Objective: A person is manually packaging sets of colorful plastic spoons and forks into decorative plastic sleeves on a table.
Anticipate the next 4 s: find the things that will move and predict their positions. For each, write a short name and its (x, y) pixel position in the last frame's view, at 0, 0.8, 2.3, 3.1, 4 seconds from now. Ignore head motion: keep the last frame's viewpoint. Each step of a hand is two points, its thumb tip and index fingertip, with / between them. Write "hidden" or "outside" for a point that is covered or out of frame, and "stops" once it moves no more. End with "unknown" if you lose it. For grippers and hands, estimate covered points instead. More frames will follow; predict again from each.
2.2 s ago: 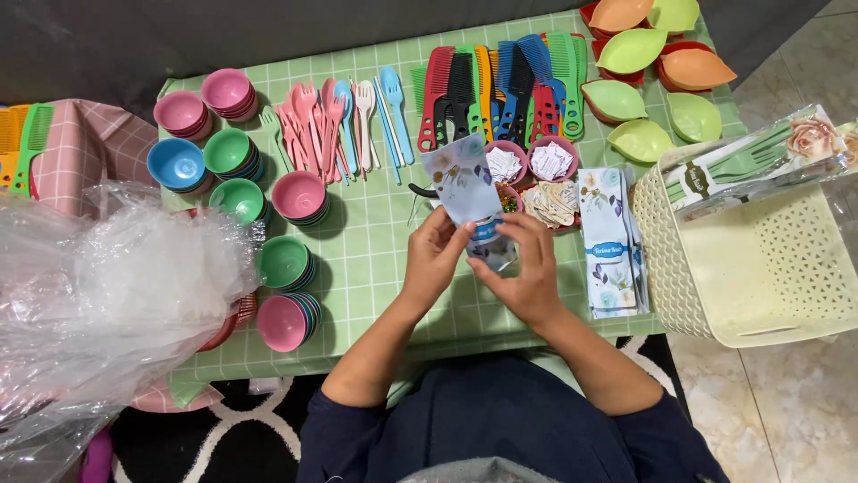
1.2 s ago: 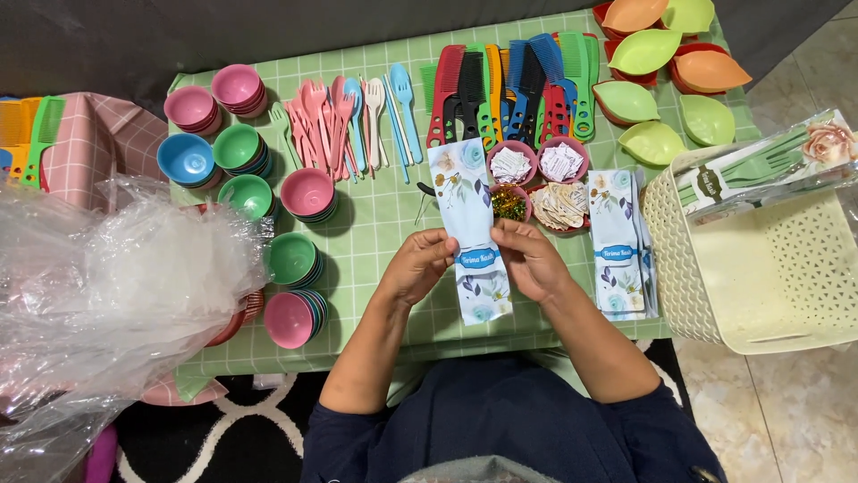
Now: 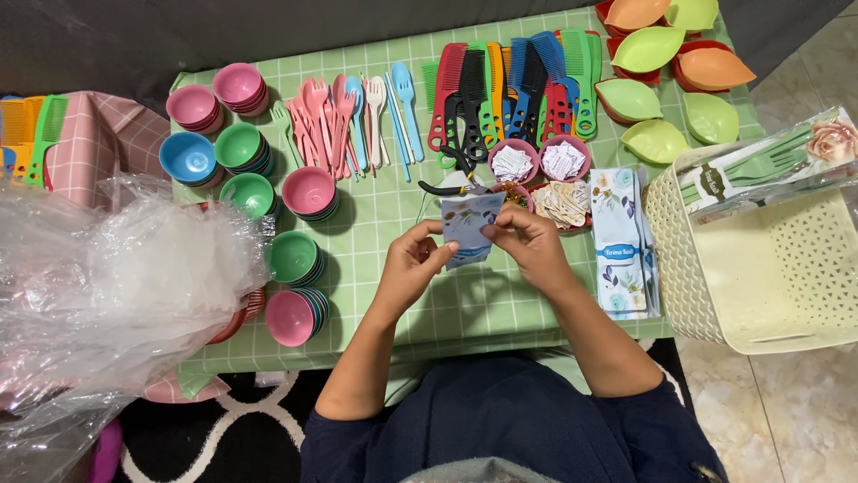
blue floral Terima Kasih card: (469, 231) (471, 267) (469, 254) (473, 200) (466, 189)
left hand: (456, 244)/(455, 234) (449, 238)/(451, 245) (437, 215)/(441, 215) (455, 247)/(456, 242) (447, 235)/(447, 241)
right hand: (483, 230)/(494, 240) (488, 234)/(494, 247) (477, 235)/(486, 243) (507, 181)/(499, 181) (470, 230)/(490, 248)

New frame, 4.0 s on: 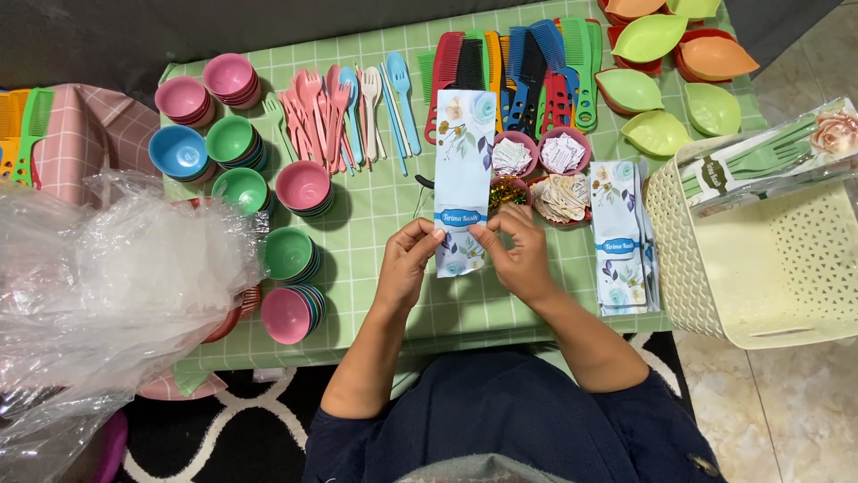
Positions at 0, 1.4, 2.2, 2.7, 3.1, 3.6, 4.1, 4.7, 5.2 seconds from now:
blue floral Terima Kasih card: (464, 184) (435, 165) (453, 175) (438, 194) (450, 214) (458, 241) (424, 207) (434, 230) (445, 224)
left hand: (445, 231)/(445, 237) (446, 252)/(438, 255) (454, 266)/(447, 267) (431, 211)/(430, 212) (437, 218)/(436, 222) (436, 227)/(438, 230) (414, 218)/(414, 221) (424, 232)/(420, 236) (424, 226)/(428, 236)
right hand: (468, 226)/(488, 243) (466, 246)/(469, 256) (476, 264)/(485, 272) (468, 255)/(476, 244) (470, 218)/(478, 226) (474, 221)/(476, 226) (460, 234)/(462, 238) (447, 214)/(450, 215) (462, 213)/(468, 217)

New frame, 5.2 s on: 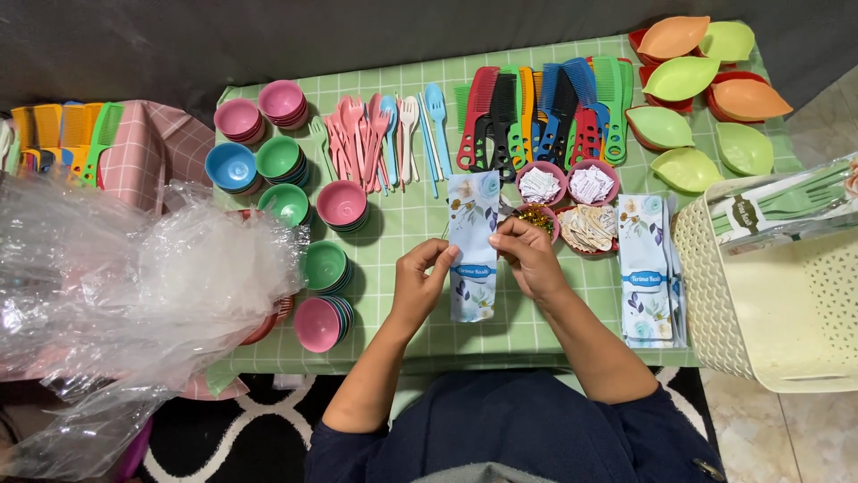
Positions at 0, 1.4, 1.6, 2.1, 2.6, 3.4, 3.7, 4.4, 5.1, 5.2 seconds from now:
blue floral Terima Kasih card: (473, 247) (485, 288) (487, 275) (441, 176) (408, 198) (432, 211) (445, 219) (471, 217) (461, 227) (461, 226)
left hand: (454, 248)/(457, 257) (447, 214)/(446, 215) (441, 209)/(441, 206) (447, 226)/(445, 227) (401, 210)/(411, 215) (436, 217)/(441, 216) (403, 215)/(409, 223) (404, 315)/(416, 296) (154, 350)/(104, 351) (186, 371)/(119, 384)
right hand: (490, 238)/(496, 242) (496, 265)/(502, 266) (494, 254)/(499, 256) (483, 235)/(490, 192) (479, 243)/(480, 252) (510, 232)/(506, 229) (522, 234)/(518, 231) (521, 240)/(520, 225) (511, 247)/(510, 235) (511, 247)/(510, 235)

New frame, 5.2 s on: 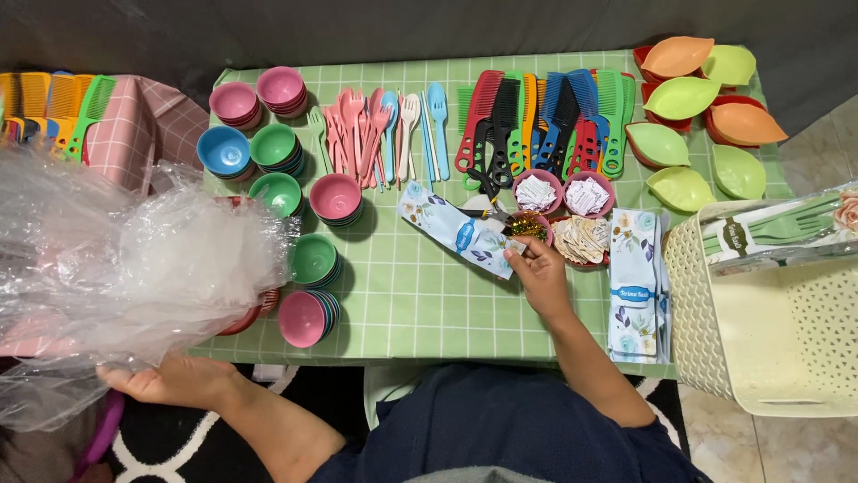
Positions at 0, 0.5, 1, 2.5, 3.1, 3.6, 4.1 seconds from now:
left hand: (167, 359)/(95, 370) (80, 393)/(55, 385) (136, 350)/(105, 365) (106, 377)/(94, 375) (183, 366)/(149, 343) (148, 383)/(142, 381) (191, 352)/(182, 351)

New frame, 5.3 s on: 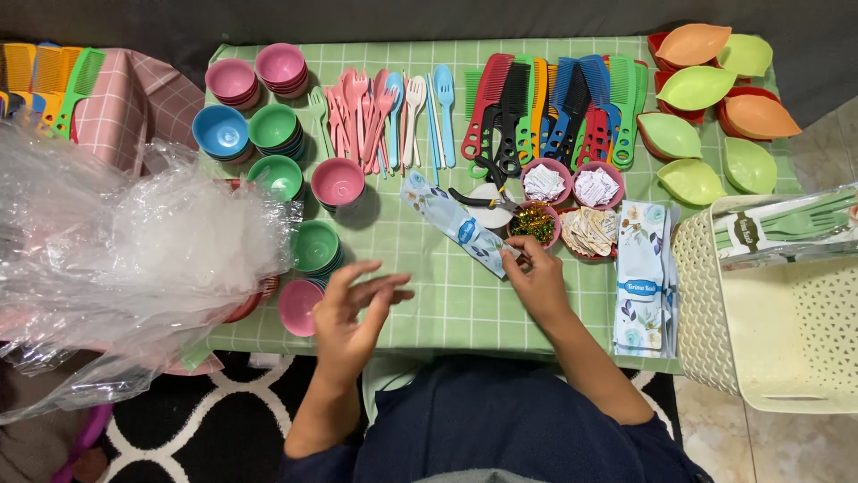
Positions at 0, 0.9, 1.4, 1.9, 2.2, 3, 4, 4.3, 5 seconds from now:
blue floral Terima Kasih card: (459, 224) (459, 234) (459, 234) (459, 234) (459, 234) (459, 234) (464, 240) (501, 105) (602, 40)
clear plastic sleeve: (391, 298) (487, 240) (465, 248) (454, 259) (453, 252) (447, 252) (434, 252) (453, 245) (479, 232)
left hand: (385, 297)/(376, 270) (476, 261)/(479, 240) (456, 223)/(468, 215) (441, 184)/(437, 191) (440, 198)/(434, 180) (411, 206)/(423, 207) (402, 208)/(400, 207) (427, 191)/(433, 191) (481, 177)/(482, 175)
right hand: (502, 255)/(503, 247) (524, 221)/(517, 208) (486, 235)/(488, 217) (481, 255)/(480, 256) (490, 244)/(489, 245) (499, 231)/(493, 224) (496, 255)/(489, 243) (564, 179)/(561, 174) (615, 94)/(624, 99)

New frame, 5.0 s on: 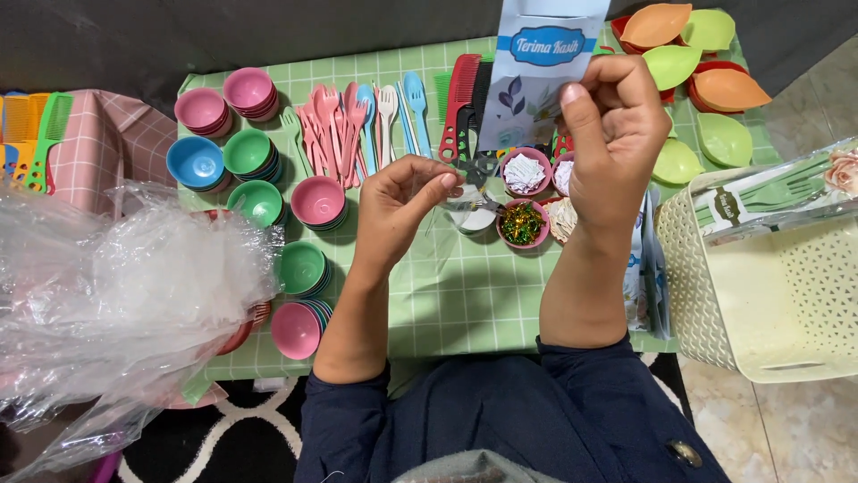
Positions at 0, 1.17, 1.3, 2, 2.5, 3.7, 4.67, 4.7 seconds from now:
blue floral Terima Kasih card: (547, 34) (452, 69) (450, 74) (490, 111) (473, 136) (450, 168) (454, 202) (456, 203)
clear plastic sleeve: (456, 235) (452, 238) (449, 238) (463, 246) (460, 241) (454, 196) (459, 223) (460, 223)
left hand: (451, 180)/(452, 178) (448, 190)/(450, 185) (443, 188)/(446, 184) (454, 209)/(459, 211) (449, 202)/(450, 199) (464, 210)/(474, 197) (443, 197)/(454, 175) (441, 197)/(452, 174)
right hand: (569, 85)/(578, 89) (476, 132)/(477, 130) (472, 140)/(472, 135) (503, 116)/(528, 76) (481, 133)/(514, 127) (467, 152)/(474, 139) (468, 153)/(470, 146) (468, 152)/(469, 145)

